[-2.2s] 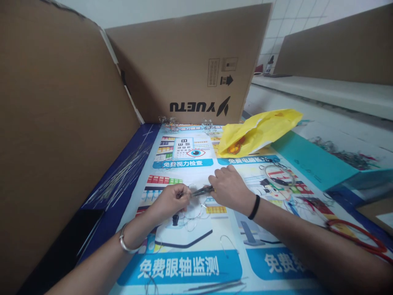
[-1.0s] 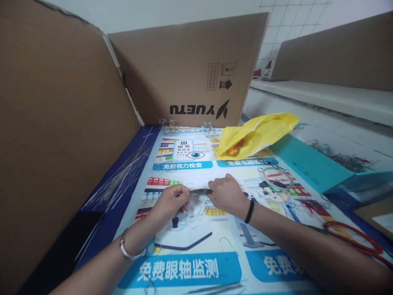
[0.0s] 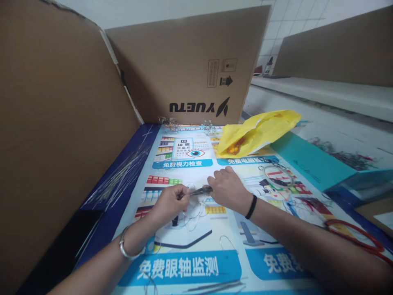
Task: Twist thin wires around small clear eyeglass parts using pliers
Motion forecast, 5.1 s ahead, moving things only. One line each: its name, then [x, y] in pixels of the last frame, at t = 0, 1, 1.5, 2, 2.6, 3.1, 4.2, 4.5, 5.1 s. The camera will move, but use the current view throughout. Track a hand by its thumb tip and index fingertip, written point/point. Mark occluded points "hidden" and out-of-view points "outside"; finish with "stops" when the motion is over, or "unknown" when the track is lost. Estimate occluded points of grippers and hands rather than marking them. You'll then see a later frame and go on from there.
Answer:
right hand: [210, 189]/[213, 185] [210, 193]/[213, 188] [208, 185]/[213, 183] [211, 180]/[215, 181] [211, 181]/[214, 184] [206, 184]/[214, 185] [210, 180]/[214, 181] [213, 179]/[216, 180] [210, 182]/[214, 185]

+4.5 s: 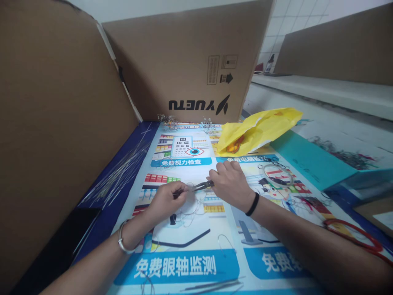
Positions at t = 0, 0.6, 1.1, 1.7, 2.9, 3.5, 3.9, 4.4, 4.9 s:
left hand: [184, 193]/[188, 194] [184, 195]/[187, 196] [189, 194]/[189, 196] [192, 194]/[187, 197] [189, 196]/[188, 200] stops
right hand: [212, 177]/[215, 178] [209, 181]/[213, 183] [207, 190]/[209, 187] [206, 189]/[208, 187] [210, 185]/[212, 183] [206, 184]/[212, 185] [207, 185]/[212, 186] [212, 188]/[213, 187] [211, 191]/[213, 188]

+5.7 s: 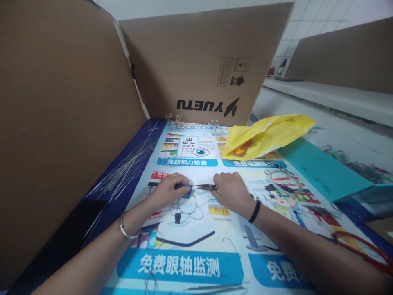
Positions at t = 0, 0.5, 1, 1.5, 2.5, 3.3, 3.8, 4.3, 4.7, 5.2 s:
left hand: [187, 189]/[189, 188] [189, 188]/[191, 190] [190, 191]/[193, 192] [191, 191]/[191, 195] [191, 193]/[191, 196] [190, 195]/[192, 199] [191, 194]/[192, 198] [190, 194]/[191, 197] [188, 186]/[189, 185] [185, 182]/[187, 182]

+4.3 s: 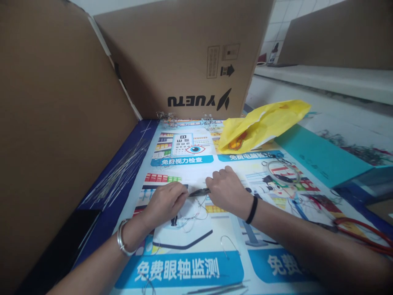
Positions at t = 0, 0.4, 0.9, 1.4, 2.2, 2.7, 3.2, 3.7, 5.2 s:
needle-nose pliers: [205, 191] [207, 183] [207, 183] [208, 181] [208, 182] [208, 182] [207, 183] [207, 182] [205, 210]
looped thin wire piece: [190, 211] [189, 204] [185, 204] [185, 215] [185, 215] [185, 215] [185, 215] [185, 215] hidden
bent thin wire piece: [148, 286] [148, 286] [148, 286] [148, 286] [148, 286] [166, 287] [163, 281] [159, 258] [197, 208]
left hand: [185, 194]/[186, 198] [183, 187]/[184, 185] [179, 183]/[181, 182] [195, 236]/[195, 247] outside [169, 290]/[169, 291] [162, 278]/[163, 282] [153, 239]/[157, 239] [201, 189]/[206, 198]
right hand: [211, 189]/[213, 187] [210, 185]/[213, 181] [210, 184]/[213, 180] [210, 184]/[213, 180] [209, 184]/[212, 179] [209, 184]/[212, 180] [209, 184]/[212, 180] [209, 184]/[211, 180] [203, 195]/[206, 201]

